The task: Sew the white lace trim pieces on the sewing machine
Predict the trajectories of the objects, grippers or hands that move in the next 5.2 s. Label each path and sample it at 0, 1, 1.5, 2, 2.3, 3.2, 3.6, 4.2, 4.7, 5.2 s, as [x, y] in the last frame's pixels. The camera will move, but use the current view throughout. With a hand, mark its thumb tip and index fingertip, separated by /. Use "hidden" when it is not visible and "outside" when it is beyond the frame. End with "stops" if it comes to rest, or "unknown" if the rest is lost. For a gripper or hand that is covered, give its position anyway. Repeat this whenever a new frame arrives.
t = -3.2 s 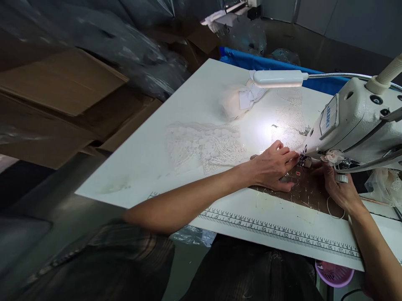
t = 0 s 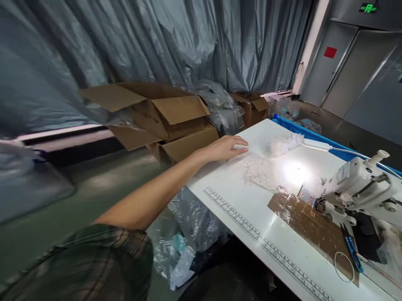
white lace piece: hidden [261, 173] [261, 173] [274, 194] [290, 249] outside [305, 228] [311, 224] [300, 218] [295, 214]
left hand: [248, 150]/[248, 147] [251, 162]/[253, 158] [254, 165]/[253, 164] [281, 194]/[283, 193] [312, 223]/[325, 221] [294, 297]/[314, 298] [293, 208]/[299, 202] [302, 222]/[305, 210] [301, 211]/[302, 199] [299, 207]/[297, 195]

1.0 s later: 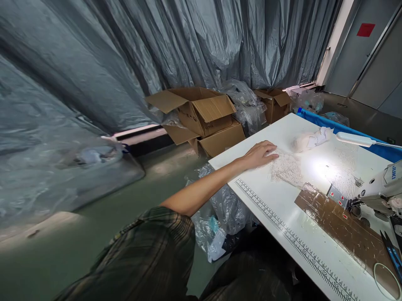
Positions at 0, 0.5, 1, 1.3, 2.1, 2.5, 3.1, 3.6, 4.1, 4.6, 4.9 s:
white lace piece: [286, 167] [287, 168] [303, 190] [322, 248] outside [336, 229] [343, 226] [329, 217] [324, 212] stops
left hand: [277, 157]/[278, 153] [279, 159]/[278, 158] [311, 190]/[312, 190] [349, 226]/[364, 225] outside [323, 206]/[329, 201] [333, 222]/[335, 210] [331, 210]/[331, 198] [328, 206]/[325, 193] stops

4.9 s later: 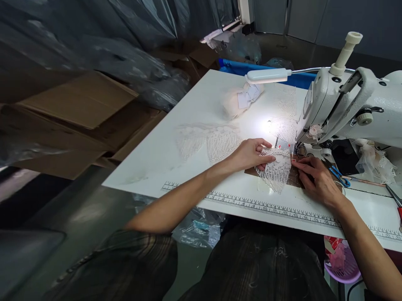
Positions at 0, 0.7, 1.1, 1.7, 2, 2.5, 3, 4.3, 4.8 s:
white lace piece: [275, 168] [275, 168] [276, 168] [279, 173] [281, 170] [283, 165] [283, 164] [286, 163] [286, 161]
left hand: [277, 159]/[271, 149] [275, 161]/[271, 151] [272, 161]/[271, 148] [284, 169]/[286, 162] [287, 164]/[290, 157] [287, 160]/[294, 155] [286, 161]/[292, 156] [288, 161]/[290, 162] [287, 159]/[292, 155]
right hand: [300, 172]/[288, 164] [296, 176]/[284, 171] [296, 176]/[284, 171] [296, 175]/[283, 170] [297, 174]/[285, 167] [297, 172]/[286, 162] [297, 172]/[285, 163] [299, 170]/[289, 164] [298, 167]/[290, 156]

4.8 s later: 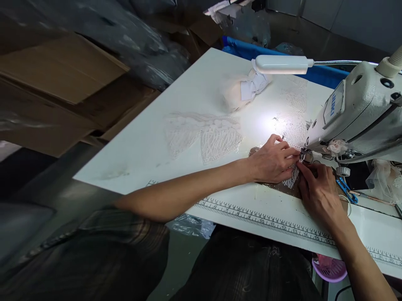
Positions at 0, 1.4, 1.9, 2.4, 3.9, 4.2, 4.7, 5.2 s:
white lace piece: [291, 167] [295, 160] [295, 161] [295, 162] [296, 158] [296, 152] [296, 148] [296, 148]
left hand: [292, 166]/[297, 161] [292, 178]/[289, 179] [290, 176]/[291, 179] [293, 173]/[292, 177] [293, 181]/[287, 180] [291, 186]/[289, 180] [293, 176]/[291, 173] [294, 170]/[294, 172]
right hand: [303, 177]/[296, 162] [317, 171]/[305, 166] [299, 183]/[295, 179] [311, 176]/[303, 172] [308, 180]/[295, 171] [307, 179]/[296, 168] [307, 173]/[298, 160] [320, 171]/[312, 163]

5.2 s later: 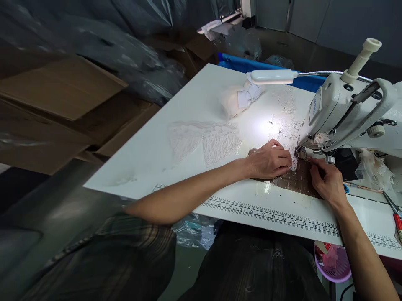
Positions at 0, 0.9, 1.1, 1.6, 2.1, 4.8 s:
white lace piece: [290, 146] [288, 145] [289, 142] [289, 139] [288, 135] [289, 132]
left hand: [290, 166]/[289, 169] [291, 169]/[287, 170] [290, 169]/[288, 169] [290, 170]/[289, 162] [289, 169]/[291, 156] [214, 128]/[212, 138]
right hand: [312, 166]/[305, 159] [300, 173]/[290, 164] [301, 172]/[291, 163] [300, 169]/[292, 159] [304, 166]/[298, 159] unknown

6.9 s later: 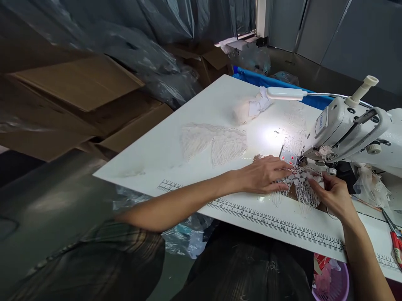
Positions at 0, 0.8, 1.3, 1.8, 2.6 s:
white lace piece: [298, 184] [278, 179] stops
left hand: [289, 189]/[293, 178] [277, 171]/[276, 155] [280, 172]/[275, 157] [280, 171]/[275, 156] [275, 170]/[275, 154]
right hand: [306, 177]/[306, 176] [297, 180]/[291, 169] [301, 182]/[293, 171] [298, 190]/[286, 182] [296, 191]/[285, 183]

